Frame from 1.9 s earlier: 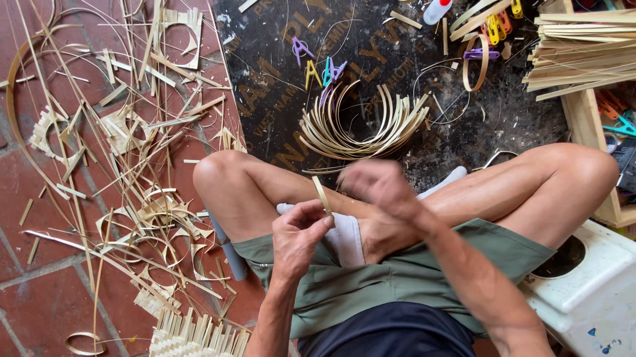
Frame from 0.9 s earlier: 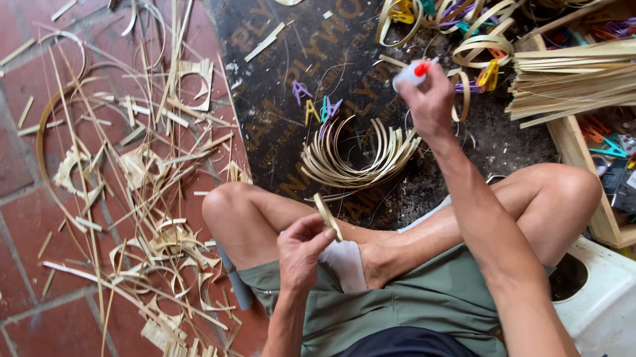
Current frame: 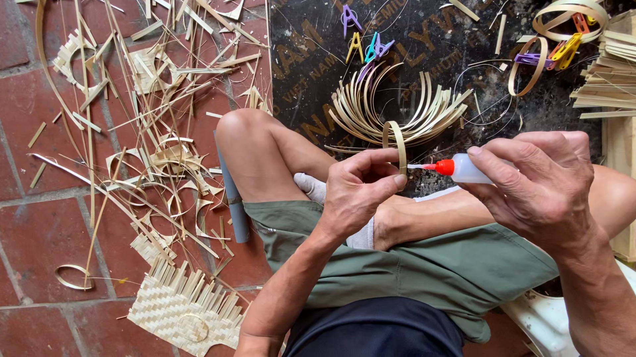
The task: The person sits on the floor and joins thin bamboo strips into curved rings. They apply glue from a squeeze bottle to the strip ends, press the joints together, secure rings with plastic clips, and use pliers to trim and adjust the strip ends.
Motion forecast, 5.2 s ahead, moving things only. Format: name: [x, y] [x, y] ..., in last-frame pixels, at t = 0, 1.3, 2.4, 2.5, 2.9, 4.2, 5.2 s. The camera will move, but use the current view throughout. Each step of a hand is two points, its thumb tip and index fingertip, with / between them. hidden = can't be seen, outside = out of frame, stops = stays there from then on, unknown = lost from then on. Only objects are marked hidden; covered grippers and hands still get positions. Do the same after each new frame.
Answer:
bamboo strip ring: [396, 148] [392, 145] [348, 109] [349, 108] [364, 120] [398, 143] [416, 216]
white glue bottle with red cap: [465, 169] [478, 141] [465, 19] stops
purple plastic clip: [383, 48] [383, 48] [383, 48] [379, 50] [411, 62] [418, 168] [424, 170]
teal plastic clip: [373, 49] [373, 49] [373, 49] [373, 49] [404, 68] [415, 60] [415, 60]
left hand: [400, 179]/[401, 154] [394, 175]/[396, 152] [356, 137]/[355, 115] [355, 137]/[352, 117] [367, 143]/[366, 123] [395, 175]/[401, 153] [415, 190]/[422, 175]
right hand: [461, 177]/[471, 151] [460, 153]/[481, 127] [404, 59]/[402, 49] [393, 57]/[392, 47] [422, 77]/[425, 61] [435, 172]/[423, 156] [421, 151]/[395, 165]

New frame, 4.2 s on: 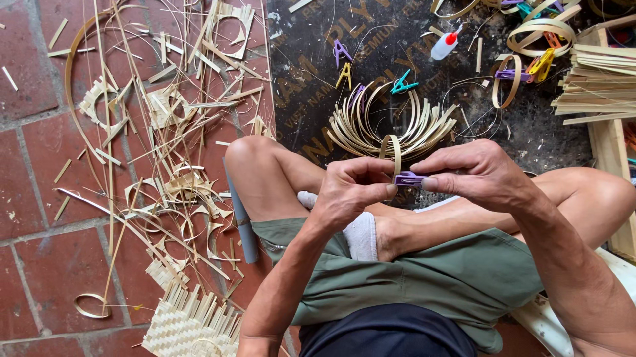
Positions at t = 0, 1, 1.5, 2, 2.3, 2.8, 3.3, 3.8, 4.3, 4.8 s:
bamboo strip ring: [392, 159] [416, 226] [405, 185] [401, 186] [391, 176] [352, 130] [352, 126] [330, 103] [321, 95] [323, 109]
purple plastic clip: [409, 179] [412, 180] [393, 156] [387, 156] [378, 148] [371, 117] [351, 100] [325, 90] stops
left hand: [392, 189]/[396, 168] [410, 201]/[414, 186] [389, 178]/[393, 161] [385, 181]/[388, 163] [378, 169]/[380, 153] [349, 113]/[355, 109] [348, 111]/[351, 102] [322, 98]/[321, 94] [319, 98]/[321, 95] [319, 93]/[320, 84]
right hand: [429, 183]/[416, 170] [414, 165]/[392, 179] [410, 179]/[414, 173] [406, 179]/[413, 174] [397, 169]/[402, 166] [394, 120]/[396, 94] [363, 119]/[358, 95] [335, 106]/[335, 92] [324, 100]/[324, 87] [336, 101]/[346, 98]

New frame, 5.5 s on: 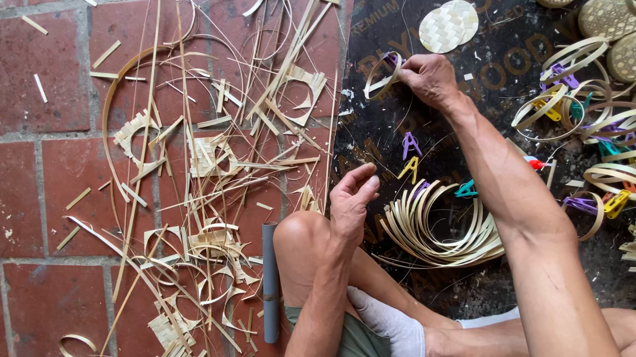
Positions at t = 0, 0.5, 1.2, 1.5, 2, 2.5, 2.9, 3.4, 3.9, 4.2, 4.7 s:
bamboo strip ring: [383, 75] [379, 65] [380, 53] [372, 55] [372, 55] [372, 55] [372, 55] [372, 55] [372, 55] [372, 55] hidden
bamboo strip ring: hidden hidden hidden hidden hidden hidden hidden [421, 230] [420, 241] [420, 266] [441, 312]
left hand: [375, 181]/[371, 166] [377, 181]/[376, 167] [382, 181]/[384, 169] [380, 179]/[381, 170] [380, 181]/[382, 189] [381, 205]/[382, 201] [378, 203]/[381, 200] [379, 203]/[384, 201] [378, 205]/[386, 202] [384, 227]/[394, 217] [394, 290]/[401, 280]
right hand: [396, 71]/[400, 72] [398, 72]/[399, 68] [395, 59]/[400, 52] [418, 69]/[421, 62] [491, 215]/[494, 217] [422, 235]/[428, 234] [430, 230]/[434, 232] [438, 230]/[442, 229] [441, 245]/[442, 243] [437, 284]/[436, 280] [477, 301]/[479, 286]

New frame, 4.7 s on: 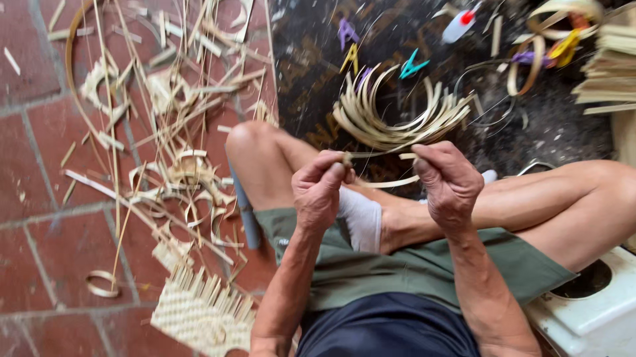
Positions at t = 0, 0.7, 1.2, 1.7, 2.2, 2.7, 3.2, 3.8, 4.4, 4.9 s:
white glue bottle with red cap: [458, 27] [458, 27] [458, 27] [458, 27] [458, 27] [458, 27] [458, 27] [458, 27] [453, 23] [416, 9]
bamboo strip ring: [383, 178] [364, 210] [364, 211] [372, 203] [371, 202] [372, 191] [348, 201] [346, 201] [351, 172] [349, 172]
left hand: [338, 168]/[341, 156] [350, 215]/[357, 207] [351, 217]/[358, 211] [356, 221]/[360, 212] [361, 222]/[364, 214] [364, 220]/[362, 212] [350, 234]/[345, 214] [350, 228]/[351, 211] [359, 199]/[356, 180] [355, 196]/[354, 179]
right hand: [415, 161]/[416, 147] [371, 215]/[370, 204] [370, 217]/[367, 205] [382, 216]/[388, 207] [379, 216]/[387, 204] [374, 213]/[384, 203] [354, 226]/[364, 220] [393, 189]/[392, 173] [460, 37]/[463, 24] [403, 19]/[427, 4]

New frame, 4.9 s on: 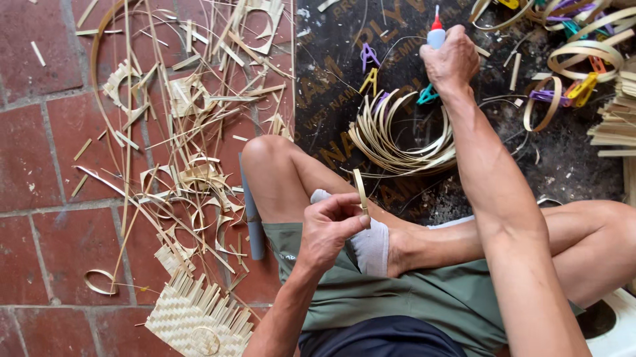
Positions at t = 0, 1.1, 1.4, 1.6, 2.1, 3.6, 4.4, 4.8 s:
white glue bottle with red cap: [436, 38] [466, 187] [465, 186] [465, 184] [465, 180] [477, 55] stops
teal plastic clip: [427, 94] [427, 94] [427, 94] [427, 94] [427, 94] [426, 99] [425, 127] [421, 186]
bamboo strip ring: [361, 192] [402, 153] [404, 157] [404, 157] [403, 157] [385, 143] [367, 157] [397, 165]
curved bamboo strip: hidden hidden hidden hidden hidden [483, 89] [435, 91] [435, 91]
left hand: [366, 216]/[366, 200] [409, 185]/[410, 159] [411, 188]/[412, 163] [411, 188]/[413, 163] [409, 187]/[409, 164] [388, 165]/[388, 148] [372, 182]/[370, 163] [399, 196]/[400, 175]
right hand: [423, 46]/[447, 34] [472, 202]/[473, 173] [474, 203]/[469, 171] [474, 201]/[467, 171] [475, 197]/[472, 165] [439, 89]/[438, 88] [436, 132]/[431, 112] [438, 193]/[439, 170]

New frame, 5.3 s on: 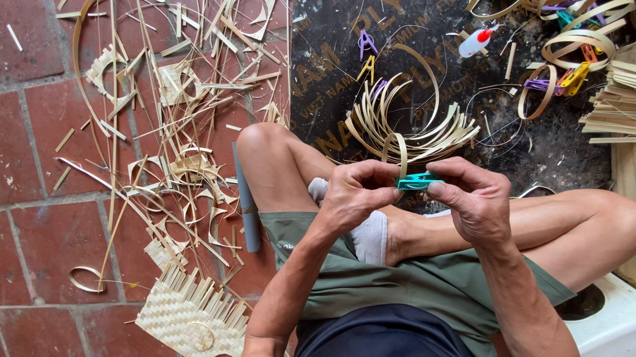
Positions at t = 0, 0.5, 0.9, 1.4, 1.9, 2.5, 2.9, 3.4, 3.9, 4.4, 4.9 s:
teal plastic clip: [418, 182] [416, 187] [422, 191] [424, 188] [418, 200] [397, 174] [395, 173] [376, 161] [369, 158] [365, 154] [367, 136]
bamboo strip ring: [396, 158] [397, 162] [403, 165] [402, 166] [403, 234] [403, 217] [400, 218] [387, 204] [382, 199] [378, 193] [359, 170]
left hand: [397, 193]/[400, 174] [399, 198]/[404, 180] [403, 200]/[410, 180] [408, 198]/[406, 176] [411, 222]/[431, 194] [394, 203]/[404, 179] [393, 200]/[400, 176] [376, 185]/[382, 166] [375, 175]/[374, 162] [370, 167]/[371, 156] [354, 145]/[355, 131]
right hand: [435, 187]/[433, 166] [438, 190]/[433, 173] [446, 196]/[442, 178] [452, 191]/[435, 174] [424, 180]/[409, 196] [422, 200]/[425, 183] [412, 198]/[420, 196] [400, 185]/[402, 178] [392, 176]/[395, 171] [384, 170]/[393, 177] [389, 137]/[387, 116]

